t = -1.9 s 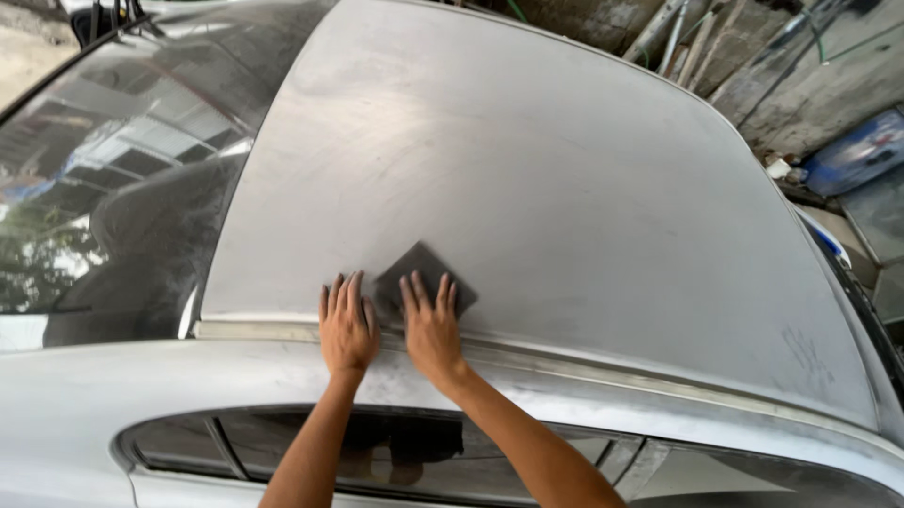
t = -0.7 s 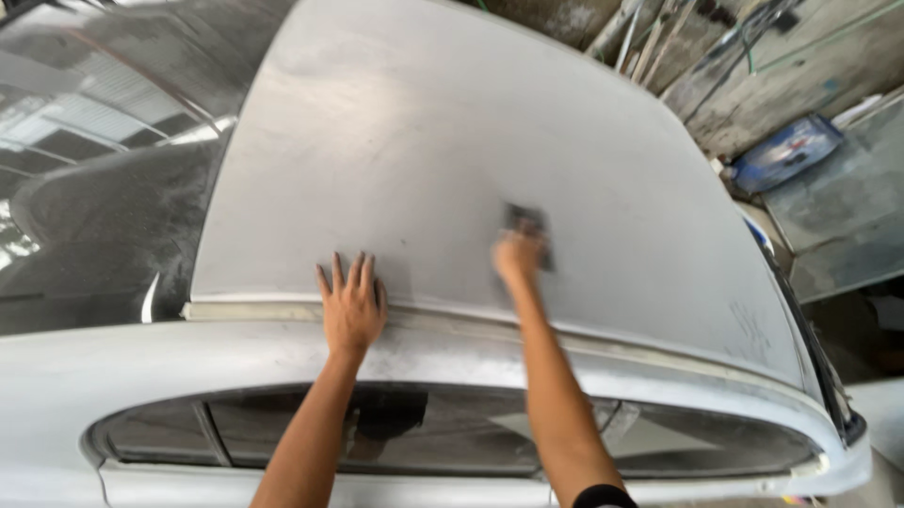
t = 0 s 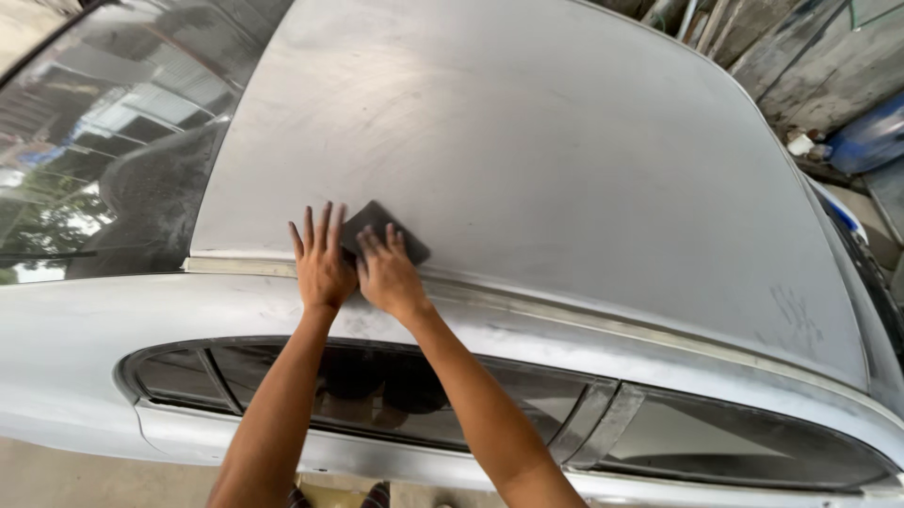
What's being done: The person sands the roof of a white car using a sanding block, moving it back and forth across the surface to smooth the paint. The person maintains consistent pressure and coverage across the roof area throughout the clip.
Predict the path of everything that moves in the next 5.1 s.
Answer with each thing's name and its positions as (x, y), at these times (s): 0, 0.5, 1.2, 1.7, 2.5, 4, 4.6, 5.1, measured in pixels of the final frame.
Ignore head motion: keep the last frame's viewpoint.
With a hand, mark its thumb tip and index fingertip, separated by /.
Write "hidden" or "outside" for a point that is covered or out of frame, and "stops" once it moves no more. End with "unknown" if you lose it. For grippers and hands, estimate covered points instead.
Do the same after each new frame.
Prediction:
dark gray sanding pad: (381, 237) (436, 256) (482, 267) (495, 266) (403, 199) (413, 251) (423, 272) (385, 261)
left hand: (346, 252)/(343, 208) (439, 281)/(456, 249) (454, 273)/(477, 248) (474, 276)/(488, 245) (408, 210)/(408, 180) (403, 272)/(422, 240) (383, 281)/(415, 261) (347, 283)/(374, 253)
right hand: (361, 255)/(370, 229) (510, 247)/(508, 229) (564, 276)/(560, 255) (560, 274)/(556, 256) (553, 268)/(552, 253) (538, 257)/(555, 237) (533, 277)/(540, 256) (536, 284)/(540, 267)

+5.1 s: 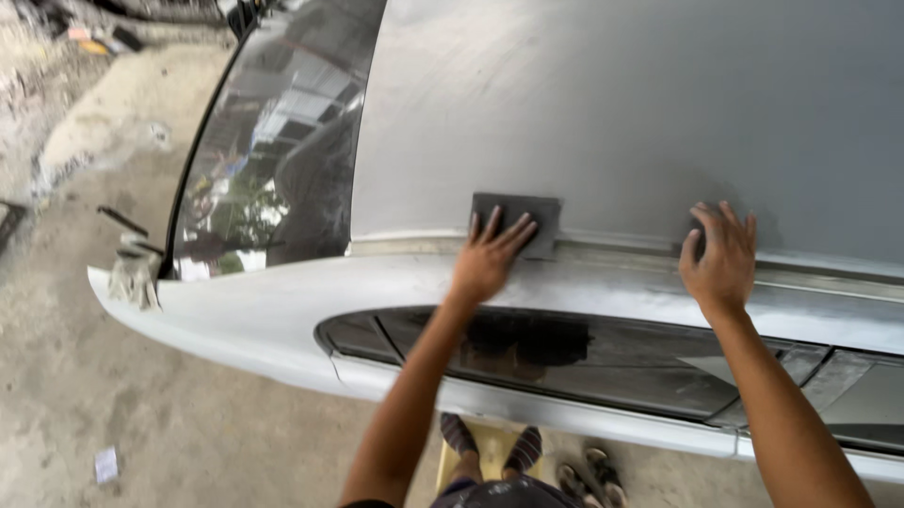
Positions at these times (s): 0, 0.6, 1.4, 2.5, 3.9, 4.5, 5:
dark gray sanding pad: (514, 226) (380, 229) (447, 224) (414, 217) (594, 231) (673, 220) (614, 233)
left hand: (480, 251)/(502, 219) (418, 254)/(427, 223) (457, 252)/(480, 219) (431, 234)/(453, 200) (603, 255)/(629, 228) (666, 247)/(681, 208) (540, 258)/(548, 239)
right hand: (692, 230)/(696, 209) (704, 235)/(706, 219) (698, 228)/(697, 213) (682, 227)/(681, 215) (758, 252)/(759, 228) (691, 257)/(699, 216) (624, 252)/(606, 217)

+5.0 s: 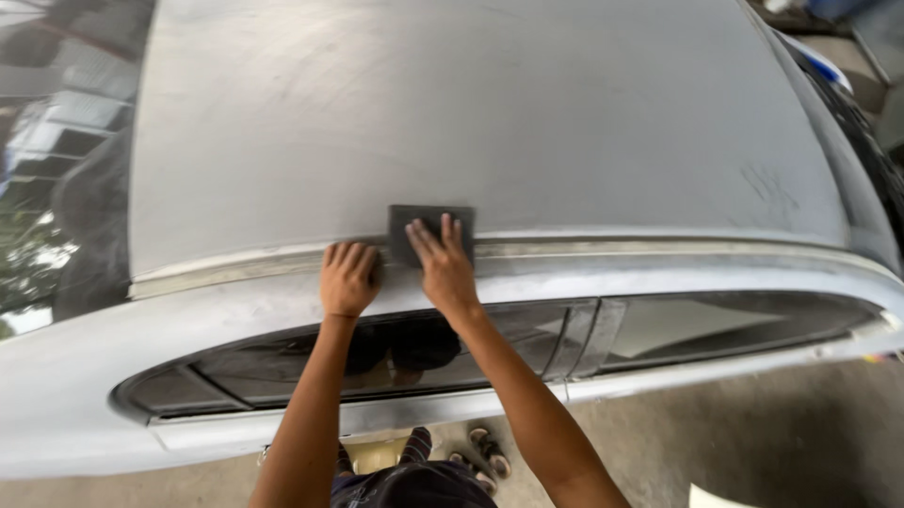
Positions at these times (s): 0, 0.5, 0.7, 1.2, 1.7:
dark gray sanding pad: (431, 236) (428, 234) (588, 223) (610, 225) (615, 218)
right hand: (442, 252)/(421, 221) (452, 259)/(435, 229) (556, 249)/(552, 217) (575, 238)/(581, 212) (578, 227)/(588, 199)

